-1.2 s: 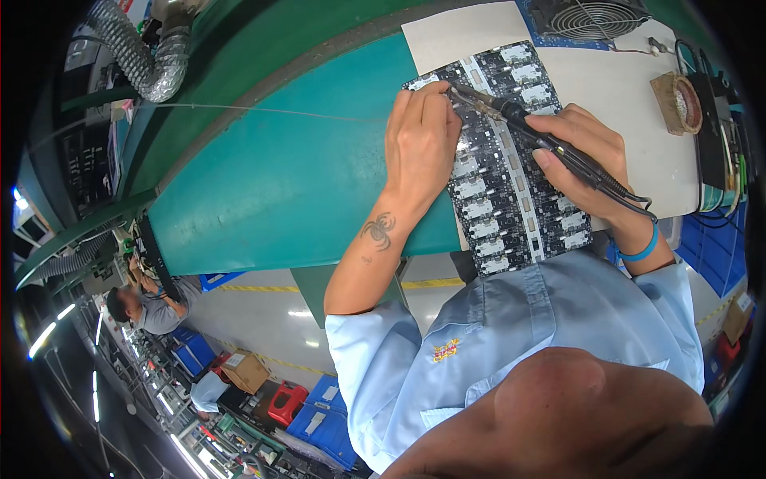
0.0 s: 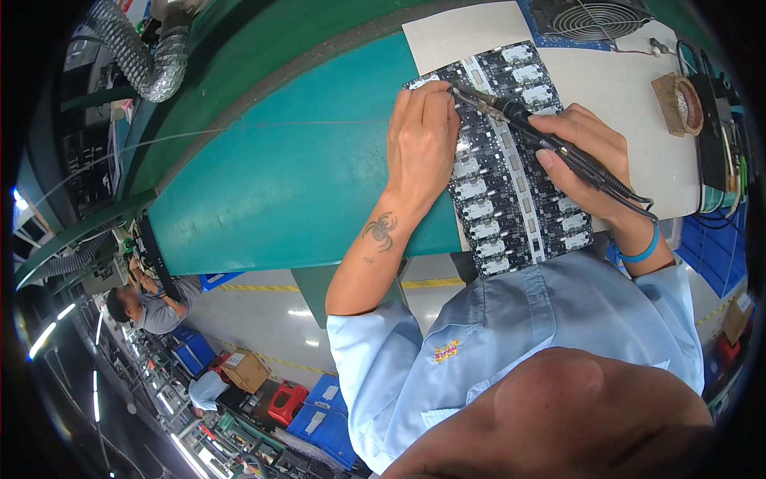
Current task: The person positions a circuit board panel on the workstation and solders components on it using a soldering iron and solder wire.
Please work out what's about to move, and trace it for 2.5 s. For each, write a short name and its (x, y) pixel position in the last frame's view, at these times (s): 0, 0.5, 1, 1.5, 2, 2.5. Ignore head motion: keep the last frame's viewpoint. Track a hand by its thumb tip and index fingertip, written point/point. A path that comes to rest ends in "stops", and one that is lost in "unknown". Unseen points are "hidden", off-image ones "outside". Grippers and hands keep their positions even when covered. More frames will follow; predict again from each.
black soldering iron: (547, 140) (552, 134) (566, 135) (652, 159) stops
thin silver solder wire: (263, 125) (262, 125) (209, 151) (153, 146) (144, 146) (183, 59)
left hand: (446, 114)/(450, 106) (448, 116)/(451, 111) (423, 93)/(420, 86) (328, 77)/(329, 73) (329, 73)/(330, 71) (349, 70)/(351, 70)
right hand: (543, 154)/(534, 123) (549, 151)/(541, 121) (554, 148)/(549, 117) (637, 169)/(647, 146) (643, 175)/(652, 154) (642, 172)/(652, 151)

